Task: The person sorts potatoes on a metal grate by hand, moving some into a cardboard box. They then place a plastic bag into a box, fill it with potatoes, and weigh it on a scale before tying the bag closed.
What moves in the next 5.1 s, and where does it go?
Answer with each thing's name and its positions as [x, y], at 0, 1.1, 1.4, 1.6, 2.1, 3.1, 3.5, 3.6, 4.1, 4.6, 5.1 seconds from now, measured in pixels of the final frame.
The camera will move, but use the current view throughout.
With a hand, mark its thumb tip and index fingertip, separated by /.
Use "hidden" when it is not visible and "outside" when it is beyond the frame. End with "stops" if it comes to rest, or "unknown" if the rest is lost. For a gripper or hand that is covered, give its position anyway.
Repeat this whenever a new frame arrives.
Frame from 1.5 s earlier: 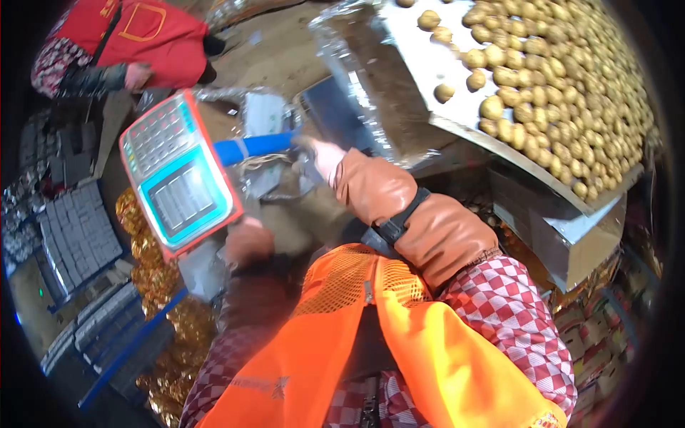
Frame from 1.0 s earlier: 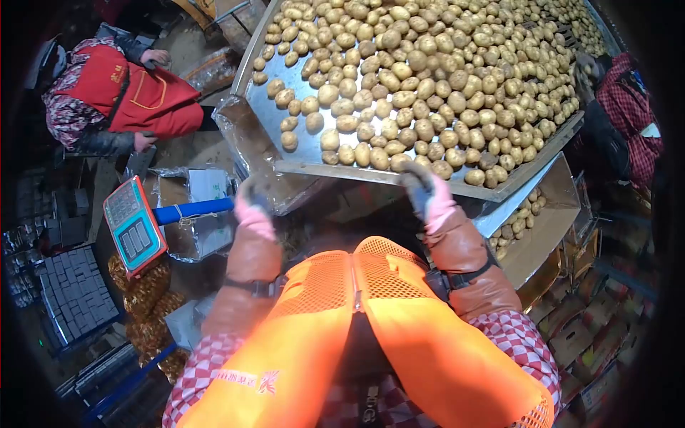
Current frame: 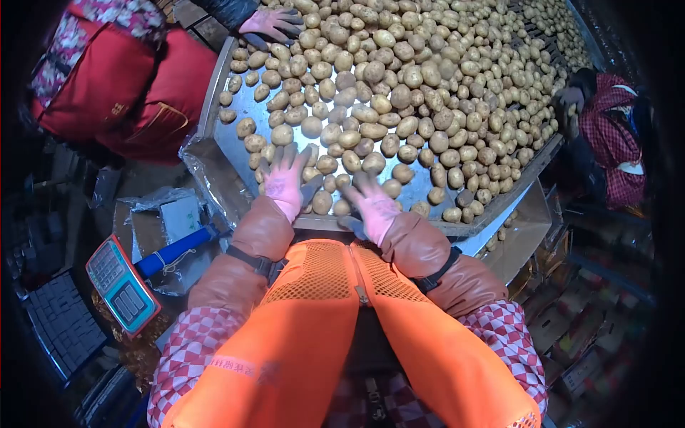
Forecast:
handful of potatoes: hidden hidden [379, 173] [395, 187] hidden hidden hidden hidden hidden hidden hidden
handful of potatoes: hidden hidden hidden hidden hidden hidden hidden hidden [400, 198] [420, 211] [370, 188]
left hand: [317, 179]/[309, 150] [282, 131]/[272, 119] [333, 147]/[320, 126] [397, 181]/[410, 152] [378, 157]/[386, 135] [300, 168]/[298, 152] [270, 92]/[267, 89] [266, 92]/[262, 90] [334, 122]/[334, 116] [310, 206]/[292, 201] [307, 195]/[302, 191]
right hand: [347, 217]/[348, 186] [366, 148]/[352, 118] [390, 159]/[368, 141] [400, 169]/[372, 175] [516, 227]/[510, 220] [412, 167]/[411, 154] [392, 195]/[395, 175] [395, 197]/[395, 180] [405, 192]/[402, 180] [427, 205]/[426, 199] [372, 168]/[361, 165]

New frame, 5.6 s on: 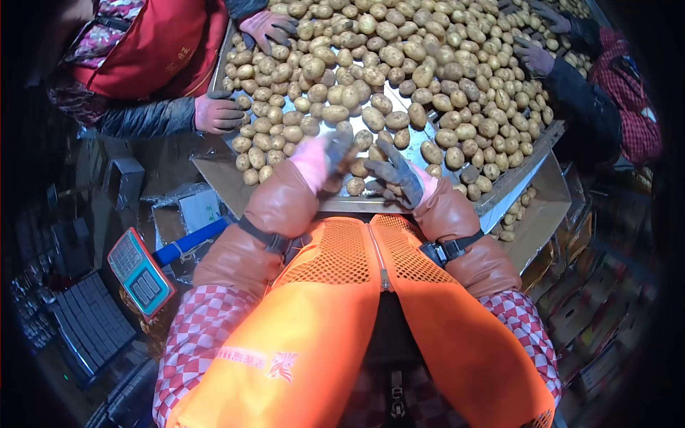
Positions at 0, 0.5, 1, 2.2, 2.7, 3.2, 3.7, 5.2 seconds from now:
handful of potatoes: [383, 177] [499, 229] hidden hidden hidden hidden hidden hidden
left hand: [350, 144]/[343, 140] [344, 174]/[345, 148] [284, 170]/[275, 156] [334, 174]/[337, 151] [290, 122]/[287, 110] [311, 146]/[304, 125] [287, 137]/[285, 118] [355, 150]/[354, 142]
right hand: [379, 161]/[369, 150] [508, 203]/[503, 188] [371, 122]/[370, 113] [402, 154]/[398, 135] [348, 174]/[328, 160] [377, 98]/[367, 75] [351, 172]/[327, 158] [368, 153]/[370, 135]

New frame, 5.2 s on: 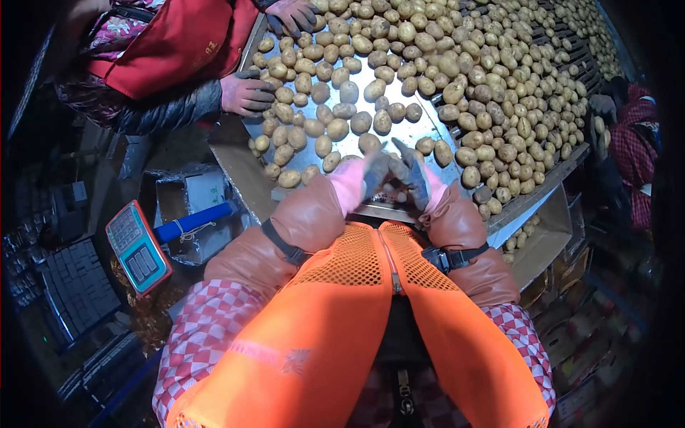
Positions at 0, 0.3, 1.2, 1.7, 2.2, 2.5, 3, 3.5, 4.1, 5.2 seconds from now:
handful of potatoes: [394, 189] [510, 232] hidden hidden hidden hidden hidden hidden hidden hidden
handful of potatoes: hidden hidden hidden hidden hidden hidden hidden [445, 191] [463, 187] hidden
left hand: [380, 156]/[378, 148] [323, 94]/[320, 85] [351, 158]/[341, 126] [367, 143]/[368, 114] [343, 167]/[341, 135] [373, 149]/[367, 121] [359, 158]/[362, 130] [365, 173]/[376, 152] [471, 195]/[468, 164] [495, 183]/[495, 151]
right hand: [394, 162]/[396, 144] [510, 230]/[508, 205] [484, 163]/[492, 137] [455, 187]/[452, 168] [445, 141]/[442, 138] [534, 233]/[525, 221] [445, 194]/[448, 175] [448, 183]/[433, 162] [465, 178]/[453, 174] [474, 181]/[477, 158]

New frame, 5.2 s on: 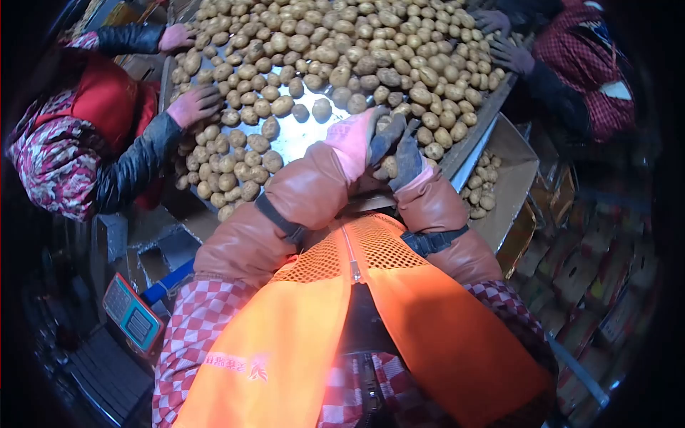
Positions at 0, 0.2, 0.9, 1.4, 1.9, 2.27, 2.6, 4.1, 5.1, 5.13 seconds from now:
handful of potatoes: [387, 163] [376, 177] [352, 170] [318, 183] [295, 175] [333, 156] [361, 153] [363, 169] hidden hidden
left hand: [392, 139]/[382, 109] [370, 148]/[366, 138] [238, 171]/[237, 157] [308, 152]/[305, 138] [289, 122]/[286, 114] [255, 144]/[241, 129] [241, 167]/[234, 151] [248, 182]/[238, 160] [267, 181]/[261, 160] [261, 180]/[254, 160]
right hand: [377, 148]/[375, 125] [374, 137]/[357, 140] [345, 144]/[336, 143] [300, 170]/[295, 153] [282, 140]/[277, 144] [320, 154]/[318, 128] [366, 135]/[351, 143] [368, 150]/[361, 142] [310, 153]/[310, 135] [313, 148]/[314, 131]

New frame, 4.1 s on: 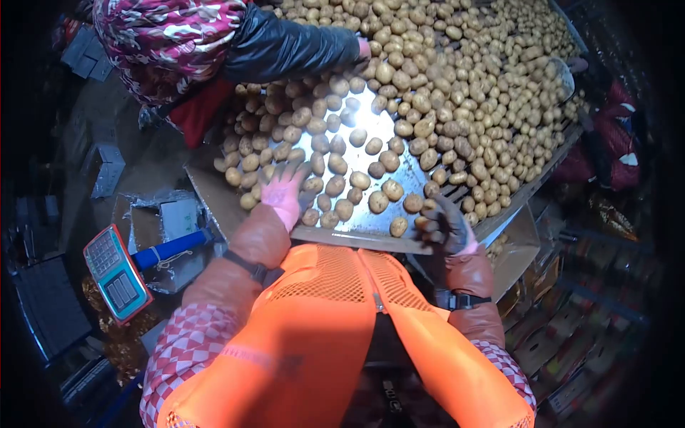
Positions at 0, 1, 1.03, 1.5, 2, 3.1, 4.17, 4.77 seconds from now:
handful of potatoes: hidden hidden hidden hidden hidden hidden [509, 177] [517, 213]
left hand: [313, 192]/[311, 166] [332, 198]/[335, 177] [325, 194]/[327, 173] [307, 99]/[312, 85] [392, 141]/[384, 131] [363, 206]/[367, 167] [342, 209]/[347, 190] [341, 217]/[344, 189]
right hand: [444, 211]/[433, 198] [386, 190]/[389, 173] [390, 187]/[394, 170] [357, 221]/[360, 194] [412, 186]/[414, 166] [504, 231]/[502, 230] [508, 174]/[508, 168] [526, 207]/[521, 198]

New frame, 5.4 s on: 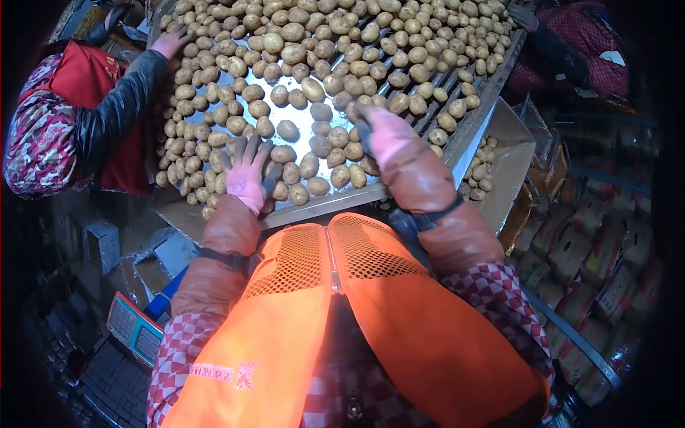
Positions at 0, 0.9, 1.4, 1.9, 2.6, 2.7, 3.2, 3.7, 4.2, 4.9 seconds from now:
handful of potatoes: hidden [381, 132] [427, 180] [482, 197] hidden hidden hidden hidden hidden hidden
left hand: [280, 169]/[273, 142] [318, 94]/[320, 85] [423, 150]/[424, 146] [310, 154]/[293, 124] [271, 187]/[260, 163] [248, 188]/[233, 169] [253, 189]/[246, 165] [229, 148]/[206, 132] [276, 173]/[262, 151] [243, 156]/[236, 139]
right hand: [365, 125]/[361, 107] [390, 129]/[381, 110] [431, 166]/[410, 155] [497, 182]/[488, 178] [387, 131]/[376, 117] [379, 132]/[374, 116] [312, 133]/[316, 95] [278, 189]/[261, 176] [297, 163]/[300, 154] [326, 112]/[323, 97]

